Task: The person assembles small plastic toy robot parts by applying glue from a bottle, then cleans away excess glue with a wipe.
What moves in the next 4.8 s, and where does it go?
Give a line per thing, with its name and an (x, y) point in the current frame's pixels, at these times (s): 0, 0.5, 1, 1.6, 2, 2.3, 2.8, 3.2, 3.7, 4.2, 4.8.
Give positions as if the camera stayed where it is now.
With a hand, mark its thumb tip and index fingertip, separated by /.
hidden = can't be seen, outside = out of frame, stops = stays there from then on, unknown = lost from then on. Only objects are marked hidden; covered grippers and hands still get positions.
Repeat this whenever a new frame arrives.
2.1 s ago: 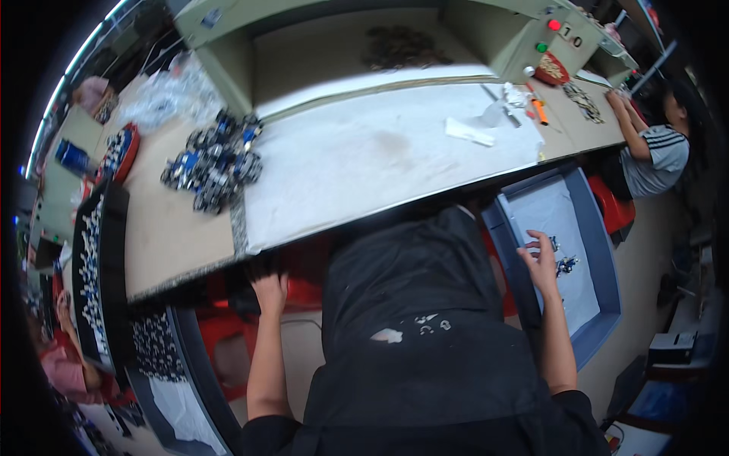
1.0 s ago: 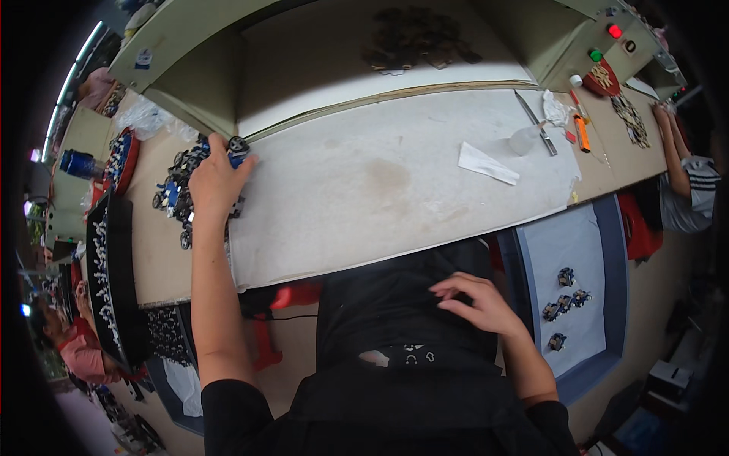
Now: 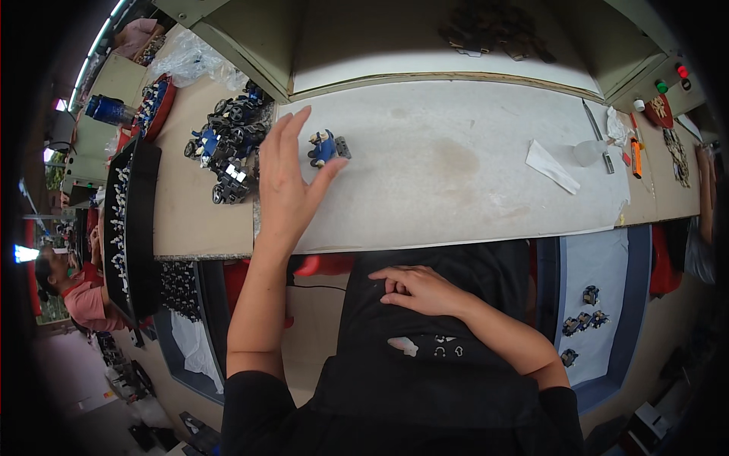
blue toy figure on wheels: (328, 148) (422, 157) (431, 157) (442, 168) stops
translucent glue bottle: (588, 152) (588, 152) (597, 173) (554, 232) (504, 231) (498, 230) (493, 230) (492, 230) (492, 230) (493, 230) (496, 234)
left hand: (329, 153)/(308, 112) (403, 175)/(435, 142) (425, 197)/(411, 124) (428, 195)/(426, 145) (428, 201)/(438, 148) (430, 200)/(441, 147) unknown
right hand: (383, 301)/(373, 278) (584, 196)/(596, 180) (592, 176)/(603, 159) (538, 238)/(564, 230) (484, 243)/(514, 225) (477, 241)/(508, 223) (473, 241)/(504, 223) (472, 242)/(502, 224) (471, 242)/(501, 224) (473, 241)/(502, 224) (475, 246)/(506, 228)

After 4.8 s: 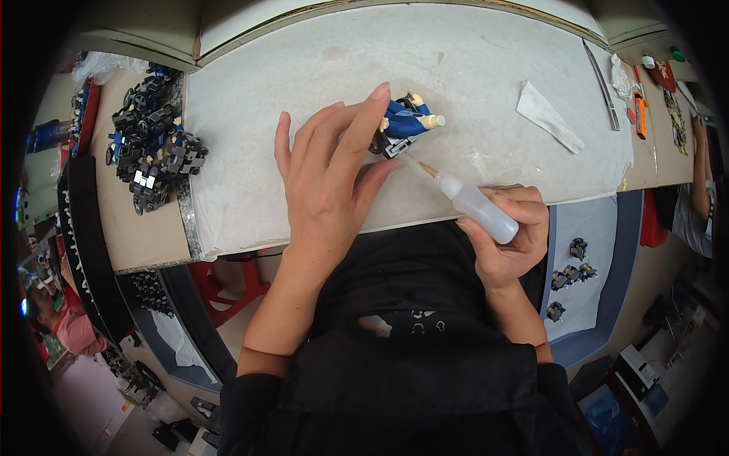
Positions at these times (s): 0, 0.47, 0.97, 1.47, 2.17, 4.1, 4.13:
blue toy figure on wheels: (403, 124) (403, 124) (400, 124) (394, 122) stops
translucent glue bottle: (480, 210) (470, 206) (473, 209) (469, 207) (594, 111) (593, 105) (593, 105)
right hand: (452, 221)/(493, 202) (442, 219)/(483, 199) (442, 220)/(485, 198) (441, 216)/(483, 196) (584, 116)/(610, 112) (477, 158)/(478, 141) (474, 158)/(476, 141)

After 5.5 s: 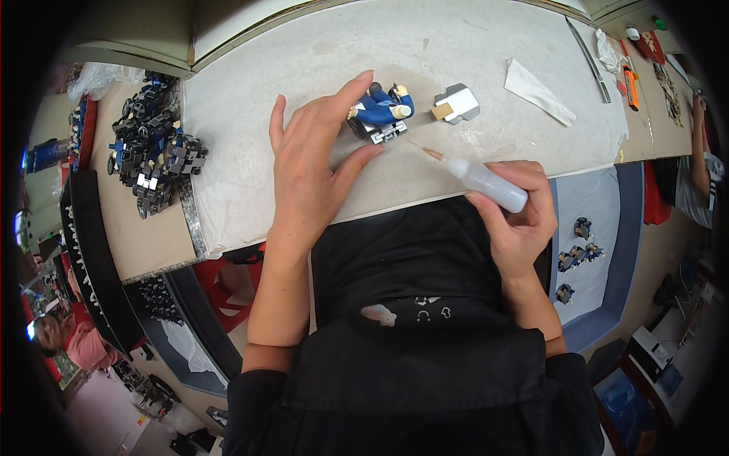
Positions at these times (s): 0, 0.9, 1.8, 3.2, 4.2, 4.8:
translucent glue bottle: (487, 185) hidden (585, 71) stops
grey plastic plate with tan tab: (457, 104) (457, 104) (457, 104) (399, 130) (383, 127) (402, 156)

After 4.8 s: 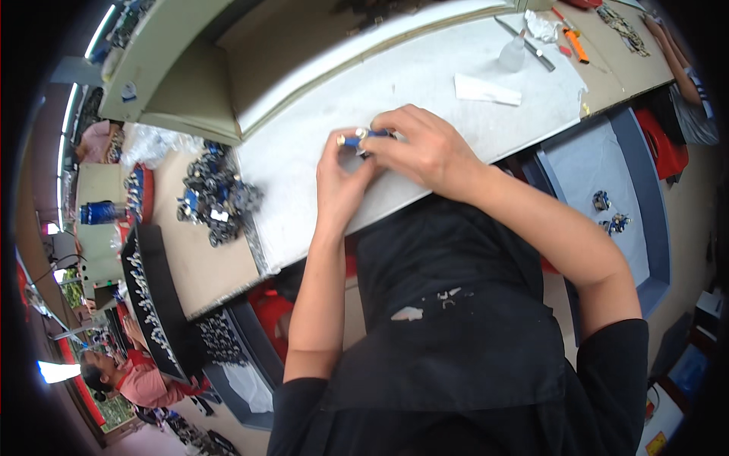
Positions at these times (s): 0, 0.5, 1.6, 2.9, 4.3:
blue toy figure on wheels: (364, 142) (408, 180) (446, 257) (456, 289) (464, 253)
grey plastic plate with tan tab: (406, 156) (408, 175) (469, 260) (468, 294) (479, 260)
left hand: (381, 156)/(364, 133) (403, 180)/(407, 145) (444, 302)/(460, 230) (451, 321)/(469, 271) (462, 283)/(473, 233)
right hand: (387, 151)/(374, 138) (414, 200)/(389, 157) (455, 275)/(462, 244) (457, 300)/(469, 283) (472, 269)/(473, 241)

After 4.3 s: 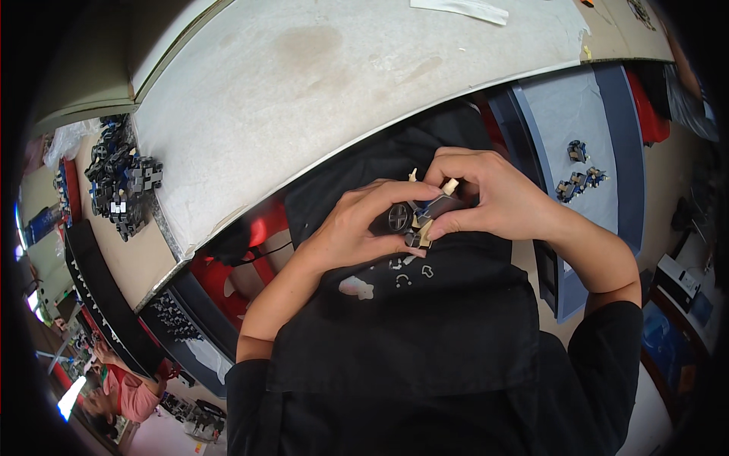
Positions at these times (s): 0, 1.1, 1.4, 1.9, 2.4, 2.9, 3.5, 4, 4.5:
blue toy figure on wheels: (419, 214) (373, 148) (367, 134) (368, 157) (402, 197) (562, 123) (559, 142) stops
blue toy figure on wheels: (146, 173) (146, 173) (146, 173) (146, 173) (146, 173) (146, 173) (152, 160) (244, 110) (253, 97)
folded white wipe: (459, 8) (430, 11) (380, 157) (405, 2) stops
grey plastic plate with tan tab: (437, 209) (379, 133) (378, 112) (378, 147) (423, 189) hidden hidden hidden hidden
left hand: (418, 251)/(432, 190) (394, 217)/(344, 110) (393, 192)/(349, 101) (389, 217)/(345, 125) (407, 243)/(416, 170) (386, 254)/(380, 161) (152, 174)/(128, 166) (229, 140)/(220, 132) (269, 115)/(237, 79)
right hand: (431, 237)/(432, 200) (474, 44)/(445, 13) (432, 182)/(384, 168) (416, 114)/(400, 63) (413, 220)/(425, 175) (546, 135)/(562, 134) (597, 100)/(608, 93) outside (484, 22)/outside

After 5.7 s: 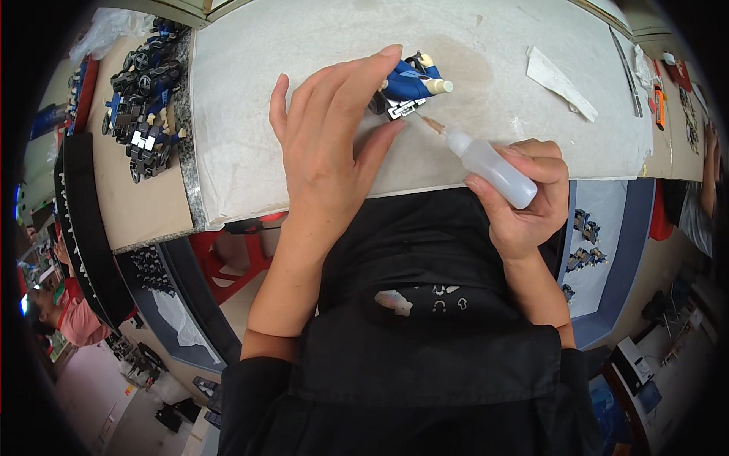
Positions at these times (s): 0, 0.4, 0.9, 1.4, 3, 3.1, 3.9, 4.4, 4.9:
blue toy figure on wheels: (410, 85) (411, 84) (409, 84) (404, 83) (408, 84) (408, 84) (403, 84) (392, 77) (403, 78)
translucent glue bottle: (494, 170) (493, 169) (492, 168) (501, 169) (489, 174) (489, 174) (491, 172) (605, 135) (622, 81)
left hand: (391, 124)/(386, 59) (394, 122)/(398, 61) (392, 123)/(385, 59) (393, 125)/(383, 53) (379, 127)/(371, 41) (378, 127)/(370, 42) (387, 122)/(376, 46) (389, 121)/(361, 36) (395, 126)/(387, 46)

